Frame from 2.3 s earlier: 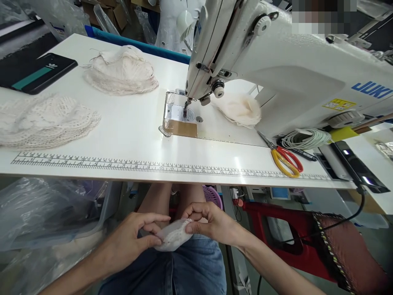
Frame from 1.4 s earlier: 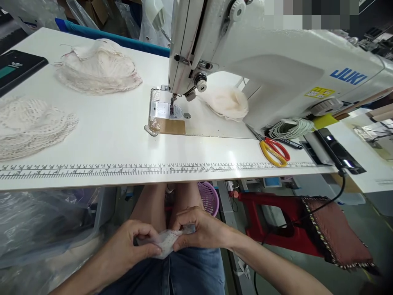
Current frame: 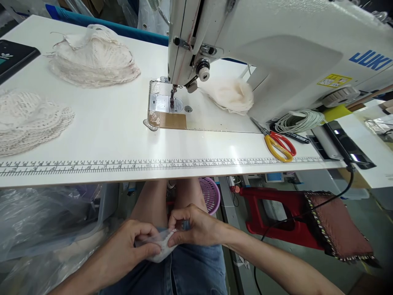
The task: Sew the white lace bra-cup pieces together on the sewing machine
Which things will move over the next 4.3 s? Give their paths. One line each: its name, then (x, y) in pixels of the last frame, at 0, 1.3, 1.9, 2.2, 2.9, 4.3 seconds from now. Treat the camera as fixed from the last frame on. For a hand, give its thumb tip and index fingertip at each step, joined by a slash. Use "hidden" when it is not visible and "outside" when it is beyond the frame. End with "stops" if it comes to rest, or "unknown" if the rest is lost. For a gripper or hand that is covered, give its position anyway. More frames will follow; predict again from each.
left hand: (160, 244)/(159, 254) (146, 260)/(160, 261) (151, 254)/(148, 264) (159, 257)/(139, 255) unknown
right hand: (165, 252)/(169, 240) (172, 246)/(179, 236) (166, 247)/(173, 238) (162, 249)/(168, 240) (164, 254)/(164, 245) (161, 256)/(165, 243)

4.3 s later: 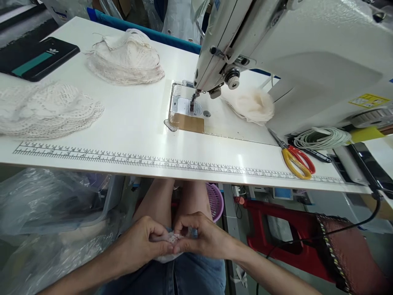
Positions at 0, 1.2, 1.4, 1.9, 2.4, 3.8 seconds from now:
left hand: (176, 245)/(155, 253) (167, 249)/(152, 251) (165, 251)/(154, 253) (163, 252)/(154, 254) (169, 250)/(152, 252) (176, 242)/(164, 257)
right hand: (171, 254)/(174, 242) (173, 245)/(177, 239) (174, 246)/(178, 238) (169, 249)/(176, 243) (168, 245)/(174, 245) (170, 257)/(176, 245)

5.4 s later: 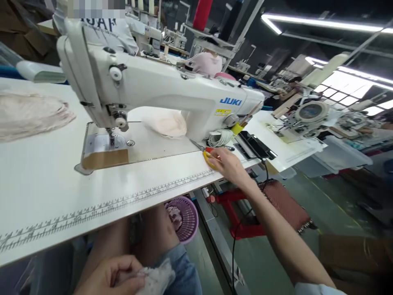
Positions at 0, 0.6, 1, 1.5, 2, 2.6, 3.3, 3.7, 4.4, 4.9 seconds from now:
white lace cup with mesh lining: (154, 279) outside outside outside outside outside outside (127, 294) (128, 293) (129, 291)
red and yellow scissors: (209, 155) (206, 170) (172, 275) (174, 276) (169, 274) (173, 272) (169, 271) (167, 269) (168, 274) (169, 275)
left hand: (149, 271)/(139, 285) (131, 288)/(137, 289) outside outside (132, 291)/outside (131, 291)/(136, 289) (132, 285)/(138, 289) (133, 282)/(135, 294) (135, 274)/outside (136, 277)/(138, 291)
right hand: (210, 160)/(209, 161) (208, 179)/(208, 171) (178, 288)/(175, 264) (181, 286)/(179, 266) (176, 285)/(173, 265) (179, 287)/(176, 264) (174, 289)/(171, 263) (173, 287)/(170, 262) (175, 285)/(169, 263) (179, 282)/(172, 267)

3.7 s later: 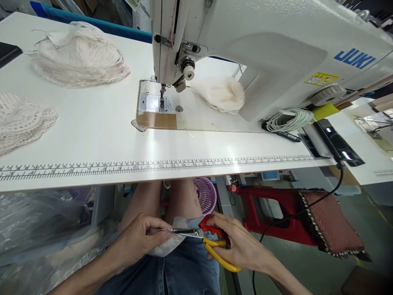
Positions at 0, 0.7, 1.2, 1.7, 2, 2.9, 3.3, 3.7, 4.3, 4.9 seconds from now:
white lace cup with mesh lining: (168, 240) (170, 240) (171, 240) (172, 241) (171, 242) (172, 244) (171, 244) (166, 246) (161, 253) (163, 251)
red and yellow scissors: (209, 238) (208, 242) (208, 243) (207, 243) (207, 245) (206, 248) (217, 234) (250, 157) (181, 234) (187, 229)
left hand: (175, 234)/(173, 242) (177, 229)/(172, 245) (179, 232)/(177, 242) (179, 233)/(176, 243) (179, 236)/(177, 245) (181, 236)/(178, 245) (178, 240)/(179, 235) (172, 241)/(174, 243) (173, 243)/(173, 247) (173, 242)/(168, 249)
right hand: (207, 251)/(204, 231) (208, 250)/(203, 231) (211, 249)/(205, 234) (207, 254)/(204, 235) (206, 256)/(204, 238) (205, 259)/(203, 243) (214, 241)/(214, 229) (252, 166)/(252, 156) (165, 262)/(180, 225) (169, 253)/(183, 224)

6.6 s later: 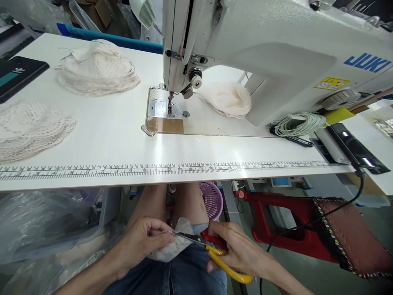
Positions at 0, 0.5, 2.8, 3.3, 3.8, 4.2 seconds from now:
white lace cup with mesh lining: (172, 243) (172, 246) (37, 80) (86, 29) (76, 10) (99, 56)
red and yellow scissors: (212, 248) (210, 249) (247, 140) (247, 140) hidden hidden
left hand: (181, 235)/(177, 243) (182, 236)/(174, 247) outside/(3, 49) outside unknown
right hand: (203, 271)/(214, 244) (200, 266)/(213, 245) outside/(56, 28) unknown

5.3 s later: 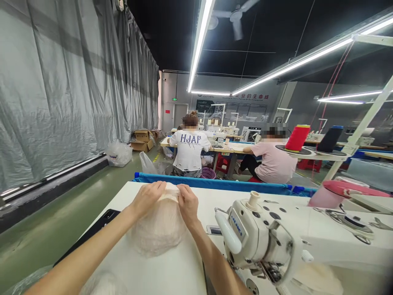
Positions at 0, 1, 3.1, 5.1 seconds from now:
white lace cup with mesh lining: (167, 201) (157, 225) stops
left hand: (164, 196)/(165, 190) (159, 220)/(157, 204) outside outside
right hand: (180, 194)/(174, 190) (166, 219)/(167, 205) outside (287, 261)/(285, 258)

